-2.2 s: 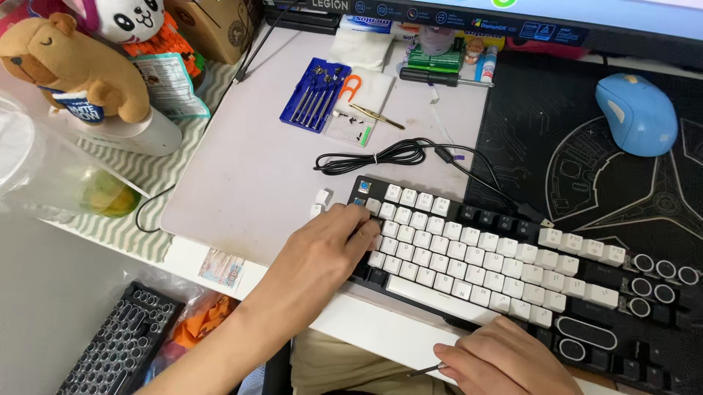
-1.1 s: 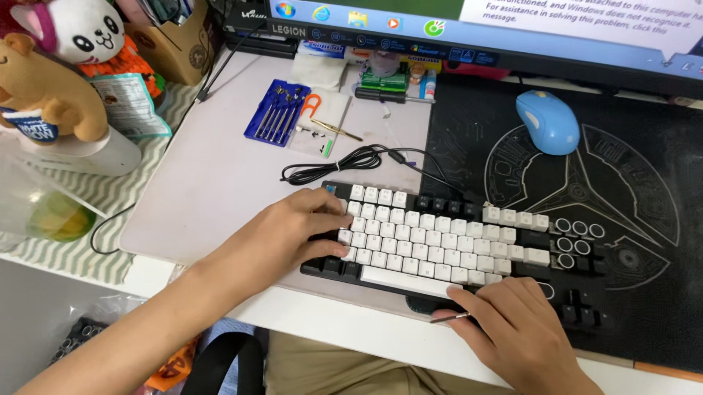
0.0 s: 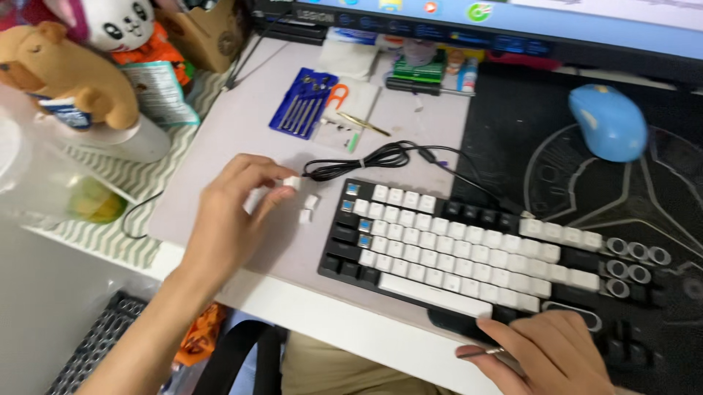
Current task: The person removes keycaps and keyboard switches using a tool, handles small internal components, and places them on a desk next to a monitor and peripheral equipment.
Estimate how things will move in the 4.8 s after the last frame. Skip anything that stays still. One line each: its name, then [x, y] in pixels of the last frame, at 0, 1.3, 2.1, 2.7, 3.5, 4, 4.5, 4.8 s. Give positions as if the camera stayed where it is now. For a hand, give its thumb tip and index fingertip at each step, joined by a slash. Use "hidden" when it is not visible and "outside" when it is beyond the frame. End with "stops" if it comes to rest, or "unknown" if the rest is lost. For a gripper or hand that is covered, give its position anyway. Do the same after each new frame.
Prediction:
small metal screwdriver: [483, 352] [491, 362] [490, 364] [488, 365] [522, 365] [408, 272] [398, 266] [379, 252]
small white keycap: [312, 202] [292, 180] [350, 205] stops
small white keycap: [292, 182] hidden hidden hidden [275, 200] stops
left hand: [293, 190]/[292, 177] [293, 180]/[293, 160] [349, 204]/[350, 193] [354, 207]/[348, 193] [293, 282]/[287, 310] [372, 296]/[333, 210] [375, 296]/[327, 204] [372, 296]/[325, 205]
right hand: [475, 347]/[483, 321] [488, 352]/[492, 327] [484, 352]/[488, 332] [470, 352]/[485, 336] [474, 336]/[478, 312] [433, 225]/[381, 245] [403, 265]/[415, 241] [397, 258]/[387, 251]

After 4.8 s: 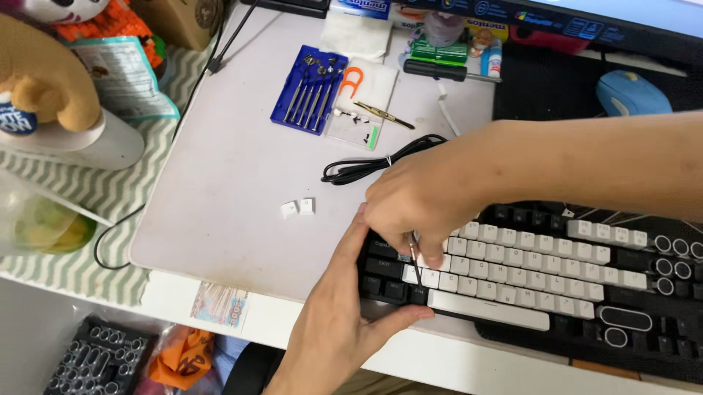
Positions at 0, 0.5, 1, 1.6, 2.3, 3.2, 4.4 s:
small metal screwdriver: [415, 259] [337, 231] [442, 248] [439, 258] hidden [384, 271] [353, 260]
small white keycap: hidden [343, 241] [268, 201] [266, 208] stops
small white keycap: [421, 236] [421, 236] [421, 236] [424, 241] [360, 179] [297, 194] [297, 194]
left hand: [425, 314]/[361, 215] [336, 251]/[336, 213] [265, 211]/[261, 199] [393, 298]/[379, 258] [387, 303]/[368, 276] [382, 305]/[333, 247] [388, 301]/[321, 234]
right hand: [439, 266]/[422, 257] [354, 229]/[358, 229] [440, 219]/[442, 243] [422, 200]/[453, 224] [373, 179]/[386, 181] [388, 289]/[361, 272] [388, 289]/[372, 256]

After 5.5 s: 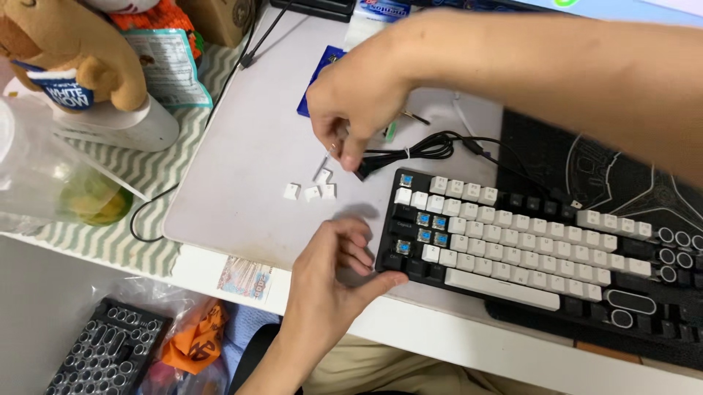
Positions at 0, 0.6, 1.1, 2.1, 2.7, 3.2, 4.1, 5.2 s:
small metal screwdriver: [326, 160] [385, 153] [501, 266] [482, 200] [557, 340] [517, 323] [675, 333] [468, 346]
wide black keycap: [360, 171] [339, 186] stops
small black keycap: [392, 262] [388, 265] [304, 226] [311, 230] stops
white spacebar keycap: [502, 290] [502, 290] [502, 290] [502, 290] [502, 290] [497, 292] [321, 171] [238, 165]
left hand: [404, 279]/[369, 238] [394, 274]/[391, 258] [315, 239]/[299, 226] [328, 250]/[316, 251] [474, 298]/[488, 267] [470, 295]/[474, 279] [299, 197]/[292, 176] [375, 296]/[372, 292]
right hand: [353, 169]/[352, 158] [364, 166]/[364, 161] [532, 277]/[504, 260] [447, 221]/[438, 231] [528, 311]/[536, 285] [514, 304]/[536, 300] [620, 304]/[632, 281] [455, 328]/[454, 292]

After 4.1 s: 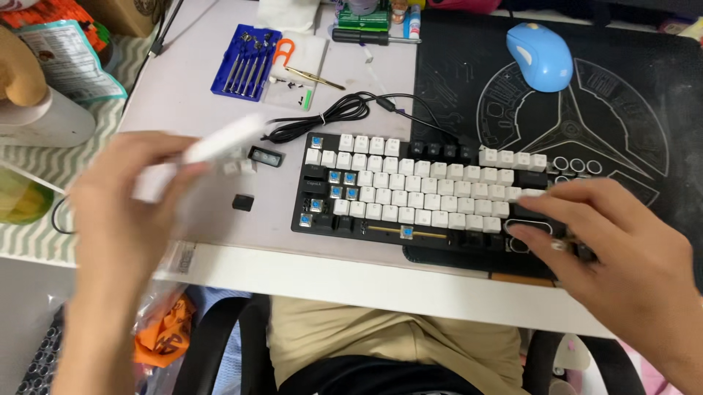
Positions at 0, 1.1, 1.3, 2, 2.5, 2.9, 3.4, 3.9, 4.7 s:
small metal screwdriver: [562, 242] [391, 288] [429, 293] [575, 311] [578, 314] [586, 312] [593, 302] [592, 306] [584, 302]
white spacebar keycap: [225, 138] [160, 150] stops
small black keycap: [475, 239] [475, 239] [475, 239] hidden hidden [410, 199] [487, 242] [488, 242] hidden
left hand: [208, 167]/[195, 145] [300, 255]/[297, 250] [312, 257]/[308, 252] [490, 253]/[496, 226] [483, 251]/[492, 229] [417, 218]/[408, 192] [489, 254]/[490, 248] [491, 248]/[488, 248] [506, 259]/[513, 227]
right hand: [519, 227]/[525, 202] [380, 274]/[376, 241] [450, 290]/[440, 291] [533, 264]/[539, 257] [532, 268]/[543, 255] [531, 266]/[550, 249] [538, 260]/[558, 240] [537, 266]/[554, 246] [540, 264]/[552, 245]

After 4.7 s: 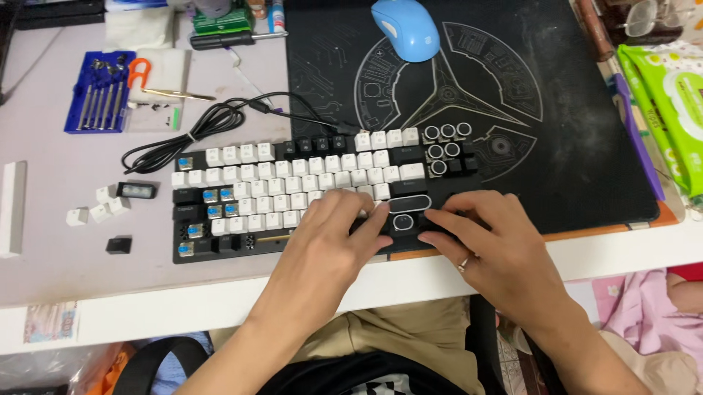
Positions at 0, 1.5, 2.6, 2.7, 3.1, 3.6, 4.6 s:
small metal screwdriver: [465, 262] [543, 256] [478, 262] [474, 259] [469, 261] [464, 269] [520, 247]
small black keycap: [425, 221] [487, 194] [430, 217] [427, 217] [425, 217] [427, 217] hidden
left hand: [387, 239]/[383, 206] [368, 228]/[387, 220] [391, 234]/[388, 226] [389, 233]/[384, 225] [392, 229]/[389, 221] [388, 230]/[387, 222] [477, 224]/[457, 201]
right hand: [425, 234]/[428, 214] [490, 201]/[494, 186] [433, 227]/[435, 213] [428, 225]/[432, 213] [430, 222]/[426, 215] [434, 229]/[424, 222] [485, 221]/[478, 197]

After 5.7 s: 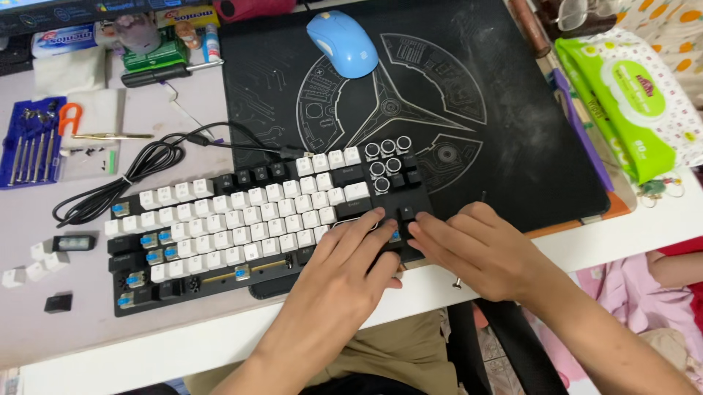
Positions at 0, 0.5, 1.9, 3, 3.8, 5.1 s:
small metal screwdriver: [459, 280] [500, 200] [428, 225] [449, 168] [400, 223] [455, 183]
black arrow keycap: [412, 228] [472, 152] hidden hidden hidden hidden
small black keycap: [413, 177] [413, 177] [413, 177] [413, 177] [387, 186] hidden
left hand: [396, 270]/[383, 270] [408, 266]/[408, 235] [423, 270]/[382, 169] [382, 269]/[367, 213] [385, 260]/[367, 210] [22, 339]/[28, 332]
right hand: [421, 247]/[416, 228] [470, 159]/[474, 153] [402, 198]/[406, 193] [420, 160]/[414, 153] [435, 204]/[369, 193] [459, 163]/[442, 185]

